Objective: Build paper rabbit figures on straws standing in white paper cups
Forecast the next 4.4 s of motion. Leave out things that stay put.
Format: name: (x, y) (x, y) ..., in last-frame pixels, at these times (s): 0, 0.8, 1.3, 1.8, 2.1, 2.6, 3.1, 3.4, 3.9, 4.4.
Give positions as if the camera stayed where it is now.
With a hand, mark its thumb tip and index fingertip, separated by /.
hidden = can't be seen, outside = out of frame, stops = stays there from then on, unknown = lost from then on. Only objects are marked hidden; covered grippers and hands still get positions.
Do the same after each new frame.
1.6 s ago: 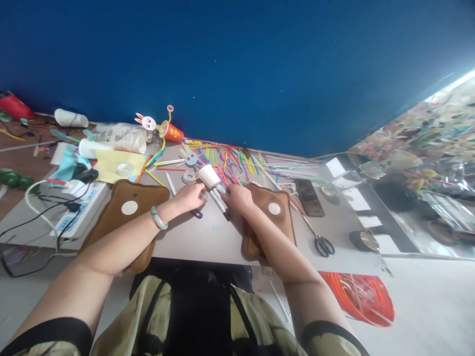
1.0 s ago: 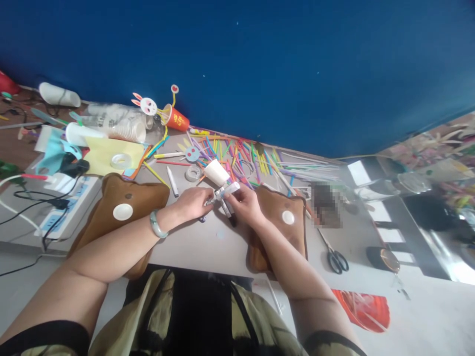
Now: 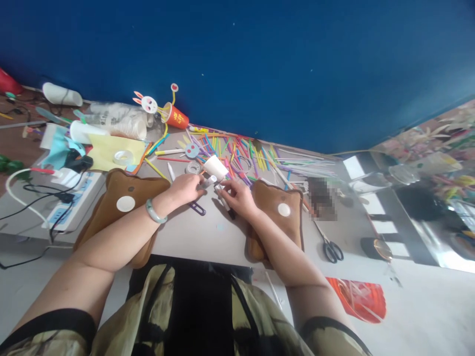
left hand: (204, 191)/(203, 187) (196, 184)/(198, 180) (210, 198)/(216, 190) (216, 196)/(216, 189) (212, 198)/(217, 189) (211, 201)/(218, 197) (214, 203)/(209, 207) (207, 195)/(210, 199) (208, 203)/(204, 206) (207, 204)/(204, 208)
right hand: (218, 190)/(219, 185) (225, 191)/(225, 193) (224, 191)/(224, 193) (214, 197)/(219, 197) (216, 199)/(219, 201) (233, 192)/(232, 193) (228, 198)/(230, 199) (228, 197)/(231, 198) stops

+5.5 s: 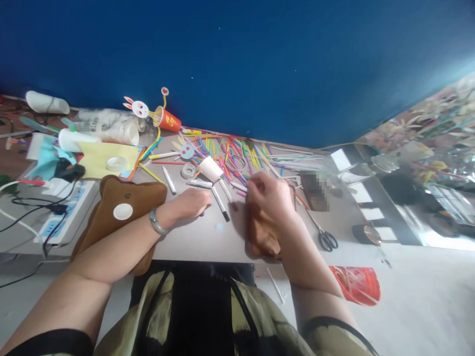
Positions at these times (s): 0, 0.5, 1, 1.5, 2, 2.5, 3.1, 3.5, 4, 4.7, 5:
white marker with pink end: (238, 186) (238, 186) (235, 184) (233, 186) (246, 187) (229, 228) (242, 212) (246, 247) (241, 238) (235, 221) (226, 221)
small light blue paper circle: (219, 226) (219, 226) (219, 226) (219, 226) (219, 226) (219, 226) (237, 228) (239, 232) (233, 228) (224, 221) (221, 220)
left hand: (203, 206)/(202, 209) (204, 202)/(203, 209) (207, 201)/(203, 206) (208, 199)/(204, 204) (199, 207)/(201, 205) (204, 212)/(203, 211) (204, 216)/(202, 213) (205, 223)/(203, 217) (205, 228)/(203, 221) stops
right hand: (248, 185)/(246, 184) (252, 228)/(244, 222) (241, 189)/(243, 189) (240, 191)/(242, 188) (243, 189)/(244, 184) (234, 231)/(222, 223) (236, 210)/(240, 205) (245, 245)/(240, 242) (248, 237)/(238, 235) (224, 219)/(235, 213) (222, 220)/(225, 215)

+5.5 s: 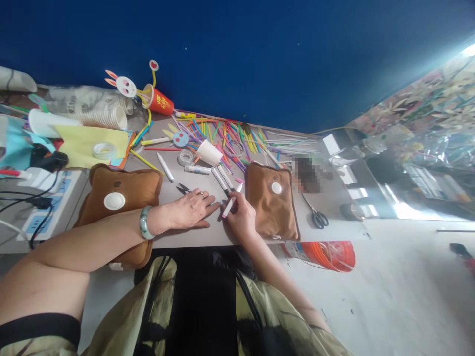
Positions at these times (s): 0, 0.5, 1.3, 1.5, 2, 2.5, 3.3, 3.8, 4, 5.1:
white marker with pink end: (232, 202) (227, 218) (225, 219) (225, 219) (225, 218) (226, 218) (238, 216) (235, 213) stops
right hand: (224, 205)/(227, 196) (228, 216)/(220, 214) (222, 217)/(216, 215) (222, 218)/(216, 215) (224, 219)/(216, 214) (224, 218)/(216, 212) (226, 208)/(226, 207) (224, 206)/(225, 208) stops

